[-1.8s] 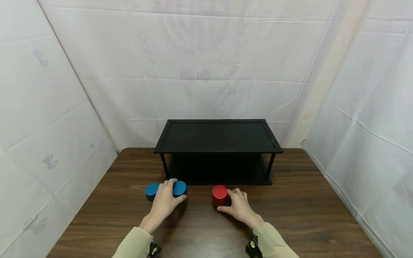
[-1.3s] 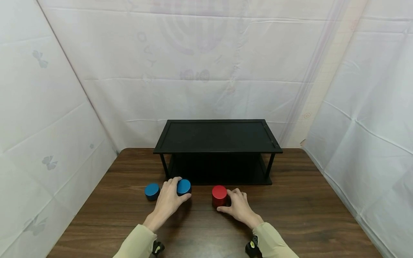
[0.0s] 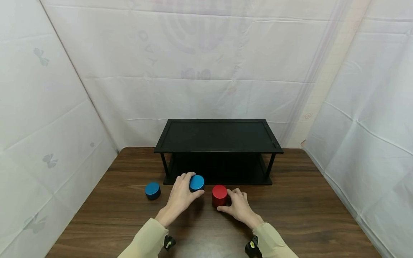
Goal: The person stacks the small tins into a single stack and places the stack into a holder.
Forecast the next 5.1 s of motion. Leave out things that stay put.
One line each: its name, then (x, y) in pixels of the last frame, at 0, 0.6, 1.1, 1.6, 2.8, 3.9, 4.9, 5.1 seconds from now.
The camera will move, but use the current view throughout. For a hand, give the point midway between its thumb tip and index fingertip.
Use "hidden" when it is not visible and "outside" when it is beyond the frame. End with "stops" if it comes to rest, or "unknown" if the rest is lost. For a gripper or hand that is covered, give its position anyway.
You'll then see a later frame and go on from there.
blue round tin: (197, 183) (203, 183) (210, 183) (216, 184) (220, 187) stops
left hand: (194, 183) (201, 182) (207, 182) (213, 184) (218, 187) stops

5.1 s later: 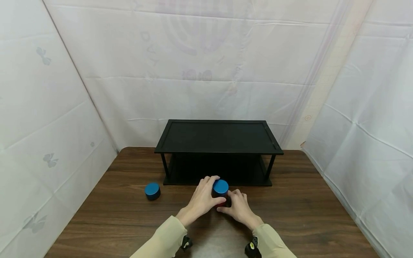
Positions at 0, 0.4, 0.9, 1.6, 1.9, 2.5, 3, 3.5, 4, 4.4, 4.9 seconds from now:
left hand: (217, 188) (215, 189) (212, 190) (204, 191) (202, 191) (195, 188) (189, 187) (183, 186) (179, 185) (175, 185) (171, 184)

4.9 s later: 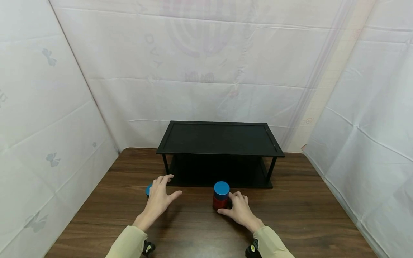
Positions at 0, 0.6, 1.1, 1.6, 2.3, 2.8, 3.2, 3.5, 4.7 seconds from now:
left hand: (172, 185) (165, 184) (161, 184) (156, 184) (151, 186) (148, 188) stops

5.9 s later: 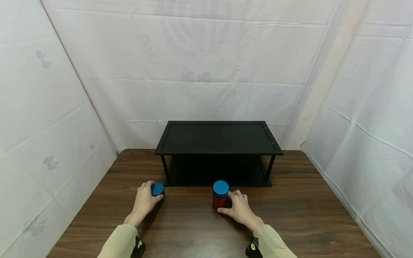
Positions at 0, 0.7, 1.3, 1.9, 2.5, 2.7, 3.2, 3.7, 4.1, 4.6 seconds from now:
blue round tin: (157, 191) (162, 188) (167, 186) (172, 184) (177, 183) (179, 182) (183, 182) (187, 181) (190, 181) (196, 180)
left hand: (151, 190) (157, 187) (163, 185) (168, 183) (173, 182) (175, 182) (179, 181) (184, 180) (187, 180) (193, 179)

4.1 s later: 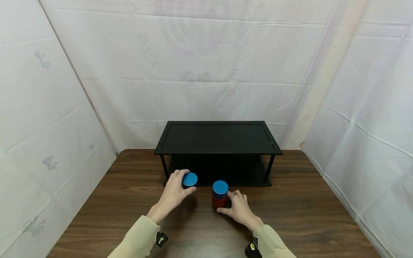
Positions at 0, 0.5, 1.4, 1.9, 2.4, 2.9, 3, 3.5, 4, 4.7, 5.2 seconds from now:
blue round tin: (190, 181) (195, 180) (203, 179) (207, 178) (211, 179) (214, 180) (215, 180) (218, 181) (220, 182) stops
left hand: (187, 180) (192, 179) (201, 178) (205, 178) (209, 178) (213, 179) (213, 179) (216, 180) stops

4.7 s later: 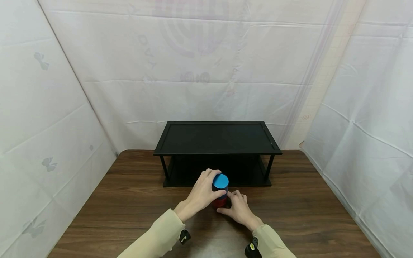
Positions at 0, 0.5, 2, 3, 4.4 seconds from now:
left hand: (219, 182) (218, 182) (217, 183) (209, 195) unknown

